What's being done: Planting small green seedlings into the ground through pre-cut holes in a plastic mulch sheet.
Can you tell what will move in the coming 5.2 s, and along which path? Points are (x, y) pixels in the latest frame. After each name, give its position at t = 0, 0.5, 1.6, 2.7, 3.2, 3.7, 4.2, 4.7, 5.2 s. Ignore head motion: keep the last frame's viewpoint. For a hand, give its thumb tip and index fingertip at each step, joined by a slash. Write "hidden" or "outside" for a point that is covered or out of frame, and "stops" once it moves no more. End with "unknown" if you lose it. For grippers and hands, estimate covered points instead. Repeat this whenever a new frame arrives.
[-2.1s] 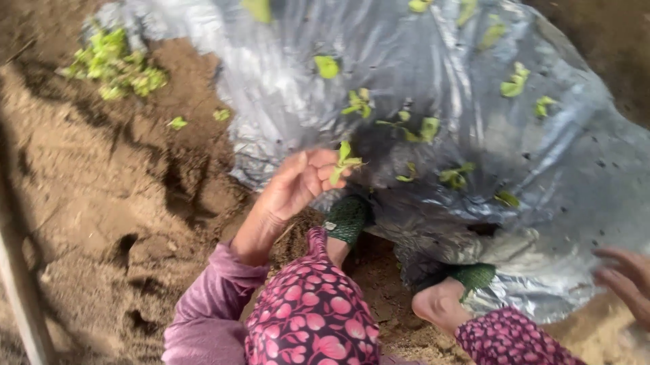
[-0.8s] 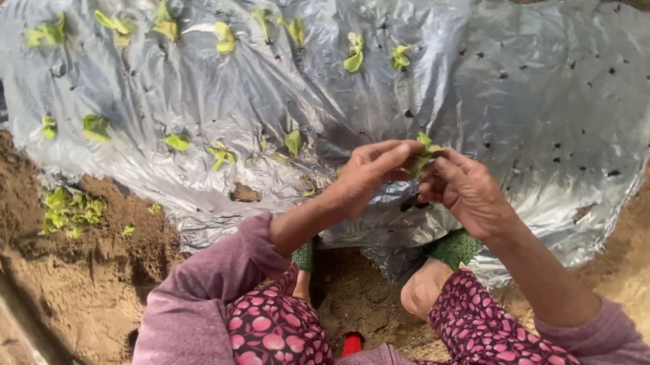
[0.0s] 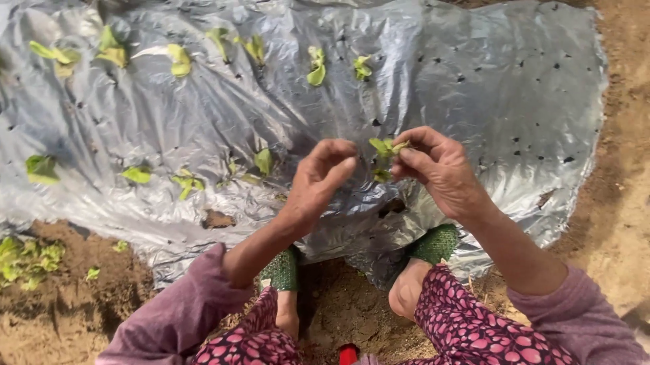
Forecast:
small green seedling: (386, 149) (377, 174) (373, 168) (372, 168) (367, 165) (370, 154) (377, 156) (401, 133) (462, 46)
left hand: (352, 162)/(355, 155) (376, 186)/(371, 154) (352, 156)/(363, 170) (365, 169)/(366, 151) (353, 157)/(354, 159) (356, 152)/(357, 156) (362, 153)/(362, 157) (368, 147)/(365, 150) (408, 79)/(413, 75)
right hand: (404, 150)/(397, 142) (381, 176)/(374, 167) (377, 172)/(374, 163) (370, 167)/(367, 159) (356, 176)/(359, 136) (373, 156)/(373, 118) (371, 162)/(365, 132) (397, 139)/(393, 130) (454, 46)/(459, 46)

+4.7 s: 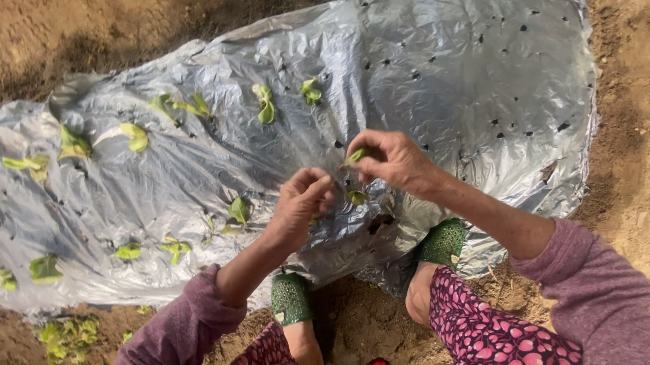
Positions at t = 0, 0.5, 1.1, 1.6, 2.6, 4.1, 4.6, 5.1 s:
small green seedling: (355, 157) (407, 40) (399, 43) (399, 48) (396, 51) (386, 41) (375, 56) (376, 57)
left hand: (327, 177)/(327, 179) (359, 89)/(363, 83) (367, 84)/(368, 80) (374, 85)/(370, 81) (371, 85)/(366, 88) (372, 95)/(358, 61) stops
right hand: (352, 164)/(346, 156) (395, 44)/(400, 42) (389, 47)/(395, 46) (391, 53)/(393, 49) (387, 57)/(389, 53) (380, 49)/(381, 48) (378, 60)/(377, 60) (377, 62)/(376, 65)

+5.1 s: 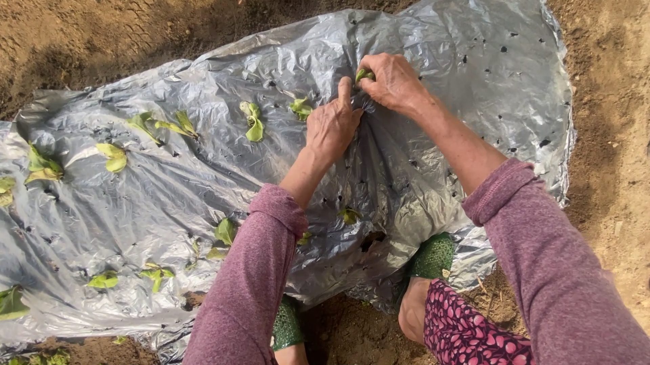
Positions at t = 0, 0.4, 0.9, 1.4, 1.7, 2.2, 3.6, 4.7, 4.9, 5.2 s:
left hand: (360, 112)/(346, 79) (360, 111)/(344, 77) (359, 112)/(344, 78) (353, 123)/(346, 114) (357, 128)/(356, 101) (363, 124)/(358, 95) (360, 126)/(343, 90) (358, 127)/(348, 95) stops
right hand: (365, 79)/(363, 83) (363, 75)/(364, 86) (378, 78)/(364, 70) (389, 97)/(383, 91) (391, 94)/(382, 97) (386, 106)/(367, 103) (368, 78)/(350, 78) (384, 85)/(374, 79) (380, 88)/(366, 81) (388, 80)/(376, 66)

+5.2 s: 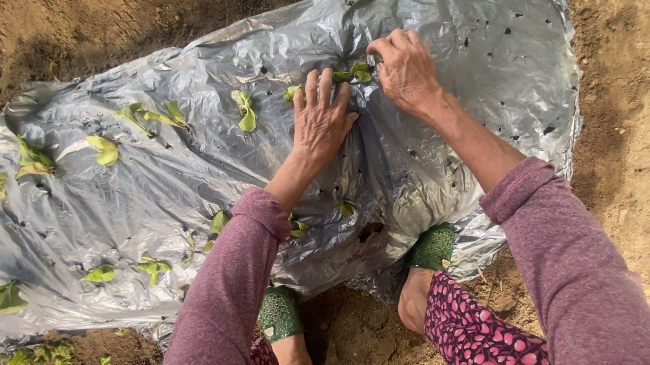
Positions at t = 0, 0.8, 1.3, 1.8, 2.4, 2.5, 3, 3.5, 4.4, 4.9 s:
left hand: (353, 116)/(345, 84) (359, 68)/(369, 40) (356, 63)/(354, 61) (352, 62)/(352, 63) (347, 108)/(347, 101) (343, 111)/(345, 97) (353, 115)/(340, 74) (354, 108)/(344, 68) (351, 108)/(345, 75) (340, 94)/(333, 59)
right hand: (385, 63)/(372, 49) (403, 54)/(383, 42) (375, 80)/(370, 72) (359, 121)/(360, 77) (358, 123)/(357, 85) (359, 124)/(356, 83) (361, 111)/(368, 69) (361, 105)/(363, 64) (360, 110)/(364, 73) (379, 47)/(357, 43)

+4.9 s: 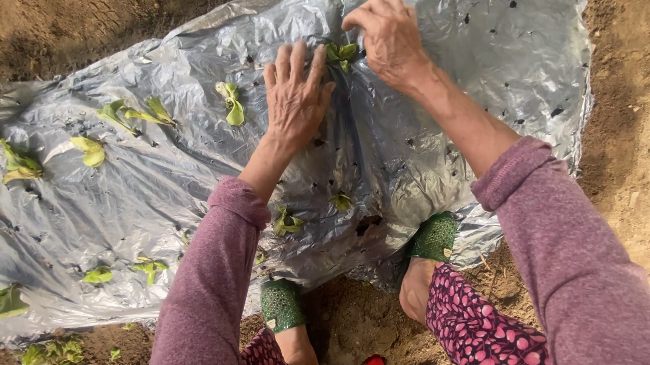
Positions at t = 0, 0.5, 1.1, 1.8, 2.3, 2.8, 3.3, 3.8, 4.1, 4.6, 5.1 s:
left hand: (330, 83)/(320, 46) (332, 87)/(318, 49) (331, 88)/(318, 45) (334, 90)/(326, 52) (335, 88)/(324, 51) (331, 88)/(317, 49) (337, 95)/(329, 65) (342, 97)/(339, 66) (335, 98)/(326, 63) (341, 101)/(338, 69) (346, 113)/(346, 80)
right hand: (369, 30)/(346, 26) (353, 37)/(336, 34) (354, 34)/(339, 36) (356, 39)/(341, 41) (356, 39)/(341, 43) (358, 40)/(327, 40) (360, 40)/(340, 41) (358, 39)/(343, 44) (381, 26)/(366, 36) (375, 68)/(358, 68) (374, 64)/(359, 61)

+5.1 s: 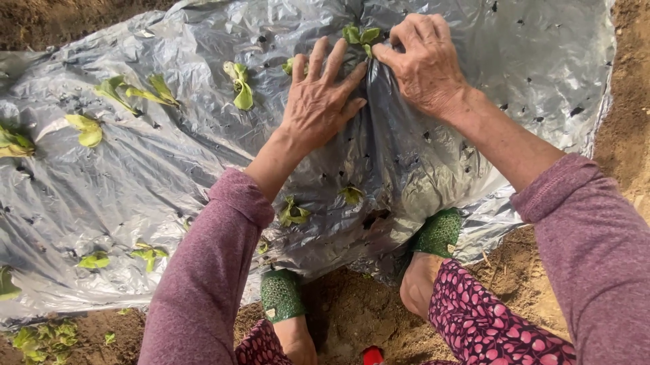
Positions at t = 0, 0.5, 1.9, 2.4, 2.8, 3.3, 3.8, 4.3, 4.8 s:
left hand: (361, 100)/(364, 64) (368, 117)/(368, 74) (360, 75)/(353, 30) (361, 68)/(356, 26) (360, 74)/(354, 31) (362, 80)/(353, 38) (360, 88)/(353, 46) stops
right hand: (396, 49)/(380, 45) (400, 47)/(380, 44) (378, 51)/(377, 25) (371, 57)/(375, 26) (369, 68)/(373, 38) (367, 75)/(372, 48) (368, 78)/(375, 51) (362, 78)/(362, 47) (365, 74)/(372, 47)

